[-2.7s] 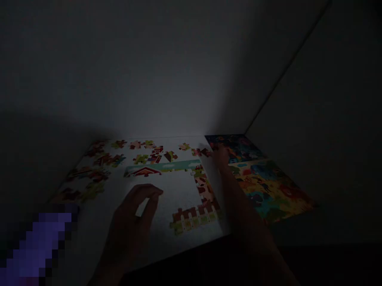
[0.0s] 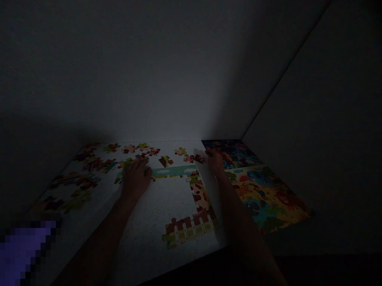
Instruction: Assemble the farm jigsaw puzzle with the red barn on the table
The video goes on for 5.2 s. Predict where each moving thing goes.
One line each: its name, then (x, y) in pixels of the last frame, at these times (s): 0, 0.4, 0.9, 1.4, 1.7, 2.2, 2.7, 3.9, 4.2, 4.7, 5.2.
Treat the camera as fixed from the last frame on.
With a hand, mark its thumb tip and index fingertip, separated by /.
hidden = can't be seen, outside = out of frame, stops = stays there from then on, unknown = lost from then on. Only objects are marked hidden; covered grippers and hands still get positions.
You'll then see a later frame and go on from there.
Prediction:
left hand: (148, 168)/(147, 160) (150, 170)/(153, 165) (155, 172)/(159, 169) (155, 172)/(159, 169) (155, 172)/(159, 168) (155, 172)/(160, 169) (156, 173)/(160, 169) (155, 172)/(159, 169) (154, 172)/(159, 168) (160, 174)/(163, 168) (161, 174)/(164, 168)
right hand: (205, 157)/(203, 152) (190, 159)/(191, 155) (189, 160)/(191, 157) (178, 155)/(185, 153) (180, 155)/(186, 153) (181, 151)/(186, 152) (182, 153)/(186, 153) (198, 156)/(194, 155) (179, 159)/(180, 157) (169, 162)/(172, 161) (169, 159)/(173, 159)

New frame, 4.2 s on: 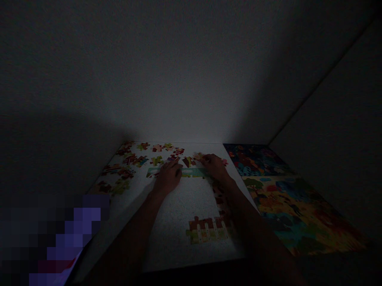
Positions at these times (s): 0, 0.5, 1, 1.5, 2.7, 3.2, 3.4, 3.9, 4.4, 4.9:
brown and green edge puzzle piece: (189, 161) (188, 161) (188, 161) (185, 169) (182, 186) (175, 209) (176, 210) (180, 225) (186, 233) (186, 231)
left hand: (179, 170)/(183, 167) (183, 172)/(186, 167) (184, 173)/(187, 167) (186, 174)/(186, 160) (183, 193)/(187, 181) (172, 221)/(177, 207) (172, 220)/(177, 207) (172, 241)/(179, 221) (175, 247)/(185, 226) (176, 246)/(187, 224)
right hand: (202, 159)/(202, 158) (192, 162)/(194, 161) (192, 159)/(196, 159) (189, 164)/(192, 164) (195, 166)/(192, 165) (197, 165)/(194, 163) (199, 181)/(197, 175) (204, 237)/(200, 225) stops

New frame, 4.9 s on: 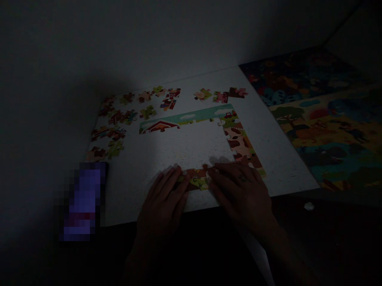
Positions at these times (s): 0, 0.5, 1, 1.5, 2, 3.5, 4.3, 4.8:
brown and green edge puzzle piece: (195, 179) (195, 179) (194, 177) (196, 180) (197, 179) (184, 185) stops
left hand: (183, 194)/(192, 175) (184, 196)/(192, 179) (181, 195)/(190, 178) (190, 202)/(200, 183) (190, 200)/(199, 186) (147, 137)/(151, 129) (149, 132)/(152, 124) (159, 116)/(163, 113)
right hand: (212, 185)/(206, 172) (212, 185)/(207, 173) (211, 184)/(206, 173) (211, 184)/(206, 174) (212, 186)/(206, 173) (218, 115)/(214, 114) (239, 89)/(234, 87) (237, 91)/(234, 88)

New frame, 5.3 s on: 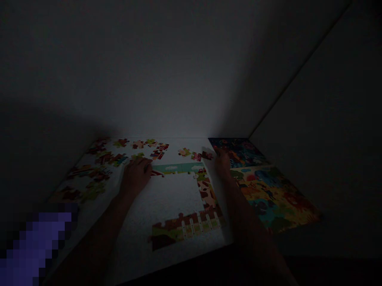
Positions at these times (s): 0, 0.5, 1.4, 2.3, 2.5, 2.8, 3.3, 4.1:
pink pig puzzle piece with green: (196, 156) (196, 156) (195, 156) (188, 161) (181, 168) (176, 173) (174, 169) (172, 176)
left hand: (149, 165)/(152, 162) (147, 165)/(151, 162) (148, 166)/(153, 163) (156, 167)/(159, 158) (170, 176)/(170, 161) (174, 181)/(174, 164) (172, 178)/(171, 164) (176, 185)/(173, 162)
right hand: (216, 156)/(212, 149) (209, 154)/(208, 152) (196, 157)/(199, 155) (189, 158)/(191, 155) (184, 164)/(185, 159) (180, 169)/(180, 163) (186, 157)/(180, 159) (178, 177)/(172, 169)

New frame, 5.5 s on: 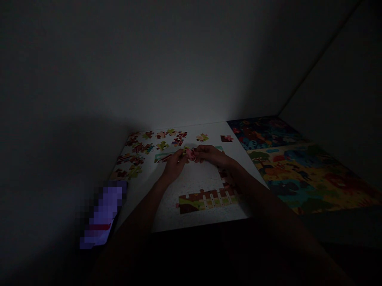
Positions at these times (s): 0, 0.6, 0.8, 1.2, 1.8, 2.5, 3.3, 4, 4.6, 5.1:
pink pig puzzle piece with green: (189, 154) (189, 154) (188, 157) (172, 182) (173, 205) (172, 207) hidden hidden (173, 203) (171, 207)
left hand: (188, 155)/(188, 159) (193, 160)/(187, 145) (190, 160)/(187, 147) (172, 186)/(172, 173) (172, 215)/(177, 203) (173, 216)/(177, 203) (175, 211)/(178, 201) (180, 210)/(179, 197) (177, 209)/(179, 196) (153, 181)/(159, 173)
right hand: (194, 155)/(195, 157) (194, 154)/(196, 153) (193, 153)/(195, 155) (200, 145)/(202, 149) (194, 203)/(188, 196) (189, 210)/(185, 203) (188, 210)/(186, 205) (187, 209)/(185, 203) (220, 140)/(217, 140) (227, 139)/(227, 138)

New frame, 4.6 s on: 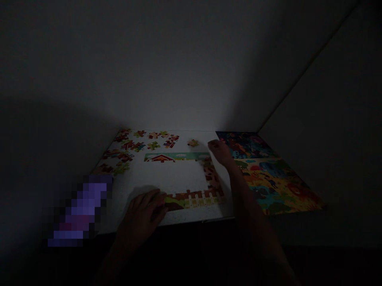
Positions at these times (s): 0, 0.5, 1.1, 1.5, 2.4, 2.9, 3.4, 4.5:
dark brown and pink puzzle piece: (212, 146) (215, 147) (216, 146) (215, 147) (216, 148) (213, 146) (190, 163) (178, 163)
left hand: (164, 208)/(167, 195) (143, 178)/(150, 172) (145, 160)/(154, 150) (147, 157)/(155, 153) (148, 156)/(156, 154) (148, 159)/(156, 154) (177, 171)/(179, 156) (177, 170)/(177, 159)
right hand: (210, 147)/(207, 146) (215, 147)/(215, 146) (219, 146)/(217, 144) (217, 145)/(217, 143) (214, 150)/(218, 145) (211, 144)/(213, 147) (186, 160)/(187, 163) (188, 154)/(186, 159)

